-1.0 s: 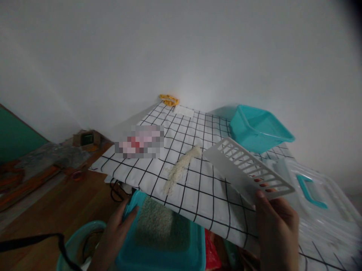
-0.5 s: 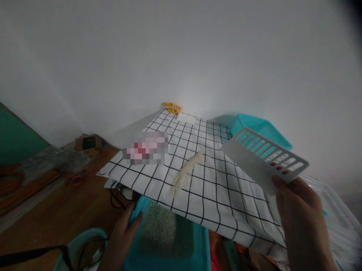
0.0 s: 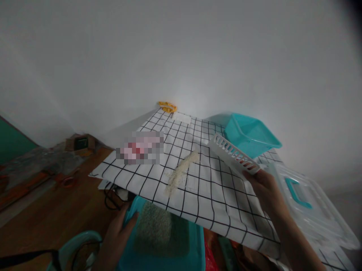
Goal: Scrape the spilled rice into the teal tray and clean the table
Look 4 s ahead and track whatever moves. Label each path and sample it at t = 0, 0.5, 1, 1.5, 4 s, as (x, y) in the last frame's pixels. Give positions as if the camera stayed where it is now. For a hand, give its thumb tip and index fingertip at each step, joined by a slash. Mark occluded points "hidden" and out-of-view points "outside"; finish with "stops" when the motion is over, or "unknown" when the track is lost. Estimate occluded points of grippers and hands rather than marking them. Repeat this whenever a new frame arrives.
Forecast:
white slotted plastic divider: (233, 156) (233, 178) (228, 227) (230, 200) (207, 218)
right hand: (242, 174)/(237, 167) (242, 197)/(234, 186) (238, 246)/(224, 223) (234, 209)/(221, 200) (217, 220)/(202, 222)

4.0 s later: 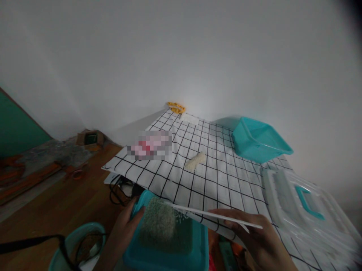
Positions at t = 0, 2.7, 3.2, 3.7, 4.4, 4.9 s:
white slotted plastic divider: (214, 216) (219, 201) (235, 172) (222, 161) (219, 197) (234, 157)
spilled rice: (194, 162) (181, 194) (195, 161) (195, 160) (181, 200) (201, 157)
right hand: (224, 219)/(209, 219) (228, 211)/(217, 203) (243, 188)/(235, 183) (231, 175)/(226, 169) (230, 210)/(222, 211) (241, 171)/(236, 165)

